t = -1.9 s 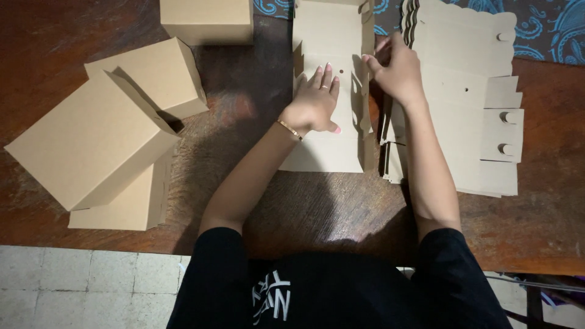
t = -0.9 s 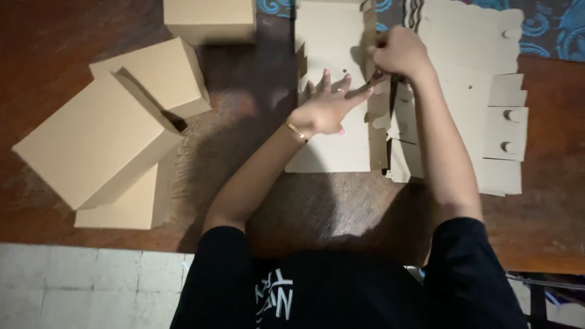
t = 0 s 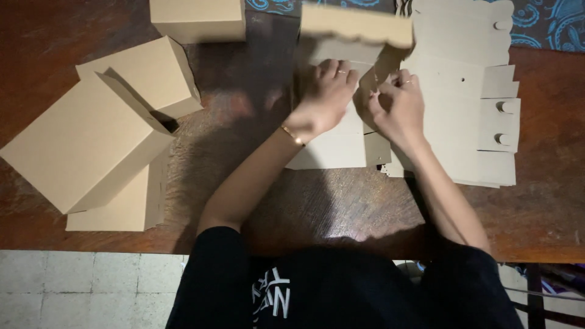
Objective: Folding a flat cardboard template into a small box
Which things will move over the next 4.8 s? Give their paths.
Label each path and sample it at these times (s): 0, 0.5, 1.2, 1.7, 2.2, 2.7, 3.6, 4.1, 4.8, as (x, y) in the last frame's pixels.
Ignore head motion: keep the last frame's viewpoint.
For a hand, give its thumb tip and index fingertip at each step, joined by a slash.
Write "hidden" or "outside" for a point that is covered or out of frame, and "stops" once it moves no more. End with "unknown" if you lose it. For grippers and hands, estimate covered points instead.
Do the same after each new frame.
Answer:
small brown cardboard box template: (344, 87) (333, 88) (331, 87) (330, 86) (329, 85) (330, 85) (334, 89) (336, 83) (338, 80)
left hand: (338, 98)/(351, 76) (364, 81)/(359, 65) (355, 83)/(358, 72) (357, 80)/(359, 70) (360, 81)/(356, 70) (360, 82)/(360, 68) (361, 83)/(358, 82) (360, 89)/(356, 84) (350, 100)/(359, 87)
right hand: (373, 93)/(377, 97) (356, 101)/(359, 95) (381, 85)/(381, 87) (375, 88)/(375, 90) (370, 87)/(372, 95) (369, 89)/(369, 95) (376, 91)/(369, 88) (372, 83)/(363, 89) (399, 48)/(391, 69)

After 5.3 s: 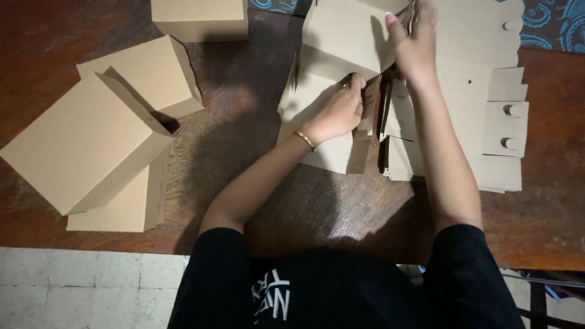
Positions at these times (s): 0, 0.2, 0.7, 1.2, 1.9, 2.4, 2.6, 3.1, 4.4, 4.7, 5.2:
small brown cardboard box template: (340, 80) (339, 80) (336, 89) (344, 97) (346, 93) (347, 90) (347, 91) (344, 90) (334, 91) stops
left hand: (355, 106)/(365, 90) (358, 107)/(362, 94) (364, 119)/(356, 125) (294, 57)/(275, 72) (287, 74)/(290, 95) (295, 75)/(295, 89) (298, 80)/(298, 87) (303, 77)/(304, 93) (308, 83)/(286, 66) (372, 177)/(346, 151) (344, 198)/(350, 149)
right hand: (389, 15)/outside (351, 45)/(364, 5) (338, 60)/(339, 57) (336, 73)/(338, 55) (310, 83)/(308, 100) (308, 81)/(306, 101) (304, 83)/(305, 105) (312, 78)/(303, 93) (365, 97)/(356, 89) (384, 90)/(392, 90) (371, 111)/(375, 119)

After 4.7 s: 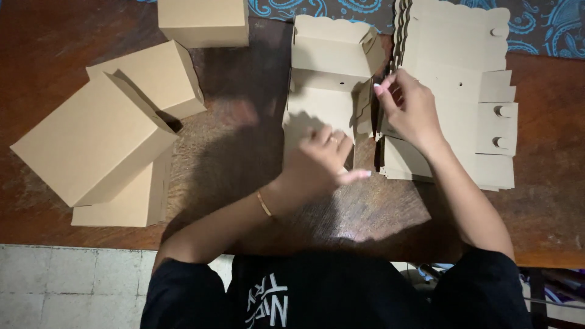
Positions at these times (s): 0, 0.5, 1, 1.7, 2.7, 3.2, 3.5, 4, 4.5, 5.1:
small brown cardboard box template: (327, 95) (327, 96) (328, 97) (330, 97) (330, 83) (329, 79) (329, 77) (331, 73) stops
left hand: (366, 172)/(341, 148) (340, 196)/(345, 147) (261, 161)/(280, 127) (297, 171)/(315, 142) (307, 148)/(299, 102) (304, 130)/(308, 106) (309, 129)/(309, 103) (366, 136)/(365, 98) (366, 123)/(359, 109) (362, 122)/(362, 104)
right hand: (376, 89)/(384, 90) (364, 110)/(368, 117) (369, 148)/(375, 122) (357, 176)/(357, 123) (358, 156)/(364, 103) (359, 126)/(364, 108) (357, 124)/(363, 112) (367, 116)/(365, 114) (373, 106)/(384, 104) (368, 107)/(367, 110)

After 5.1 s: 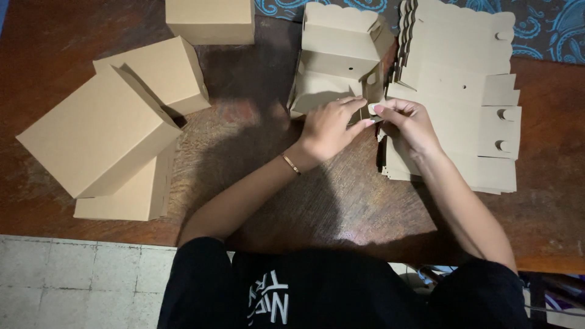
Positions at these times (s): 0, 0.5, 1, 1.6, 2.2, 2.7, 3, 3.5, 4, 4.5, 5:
small brown cardboard box template: (339, 72) (339, 72) (335, 72) (334, 70) (336, 70) (336, 72) (335, 75) (333, 73) (330, 73) (319, 93) (322, 92)
left hand: (366, 122)/(366, 104) (367, 123)/(369, 106) (364, 122)/(363, 106) (356, 120)/(355, 109) (358, 126)/(362, 112) (355, 127)/(363, 110) (356, 129)/(364, 112) (358, 131)/(365, 113) (352, 130)/(357, 106) (359, 145)/(353, 133) (360, 128)/(356, 111)
right hand: (372, 106)/(371, 110) (369, 104)/(373, 110) (365, 108)/(367, 115) (376, 103)/(366, 108) (365, 111)/(367, 118) (376, 106)/(373, 117) (373, 111)/(370, 120) (372, 112)/(371, 116) (367, 112)/(366, 116) (363, 125)/(370, 129) (371, 132)/(373, 135)

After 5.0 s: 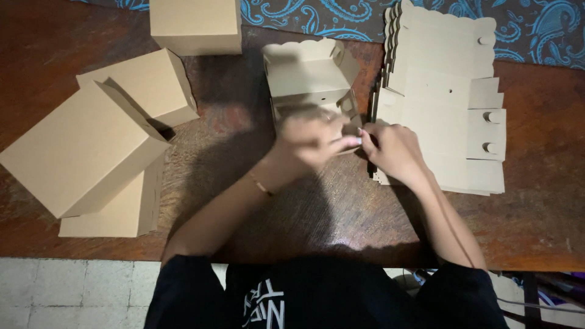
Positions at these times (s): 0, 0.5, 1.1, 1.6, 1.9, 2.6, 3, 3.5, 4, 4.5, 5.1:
small brown cardboard box template: (313, 101) (313, 103) (323, 105) (323, 104) (323, 103) (328, 102) (331, 103) (331, 103) (334, 102) (340, 108) (343, 119)
left hand: (351, 136)/(347, 119) (296, 147)/(271, 156) (286, 151)/(287, 156) (300, 158)/(295, 161) (299, 161)/(286, 166) (295, 158)/(283, 164) (293, 154)/(280, 162) (294, 154)/(281, 162) (296, 156)/(285, 164) (306, 172)/(285, 162) (302, 170)/(289, 169)
right hand: (363, 139)/(365, 142) (305, 171)/(316, 158) (301, 166)/(309, 163) (305, 163)/(303, 169) (307, 166)/(306, 174) (301, 158)/(304, 169) (303, 157)/(304, 168) (302, 155)/(305, 168) (303, 154)/(305, 167) (307, 169)/(300, 167) (300, 172)/(299, 167)

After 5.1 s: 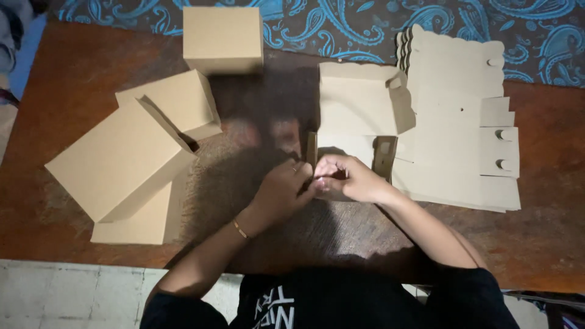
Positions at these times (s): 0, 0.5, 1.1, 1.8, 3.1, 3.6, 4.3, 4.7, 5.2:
small brown cardboard box template: (358, 133) (341, 145) (340, 150) (327, 163) (327, 160) (327, 163) (330, 157) (328, 154) (337, 157)
left hand: (319, 183)/(306, 181) (303, 188)/(287, 194) (275, 138)/(271, 125) (289, 146)/(287, 129) (277, 149)/(292, 142) (290, 199)/(304, 138) (297, 193)/(305, 137) (289, 179)/(302, 131) (309, 191)/(309, 139)
right hand: (317, 184)/(316, 179) (322, 189)/(315, 176) (399, 127)/(405, 125) (375, 142)/(367, 147) (363, 160)/(364, 144) (372, 193)/(355, 142) (367, 187)/(357, 137) (357, 190)/(356, 135) (354, 185)/(361, 133)

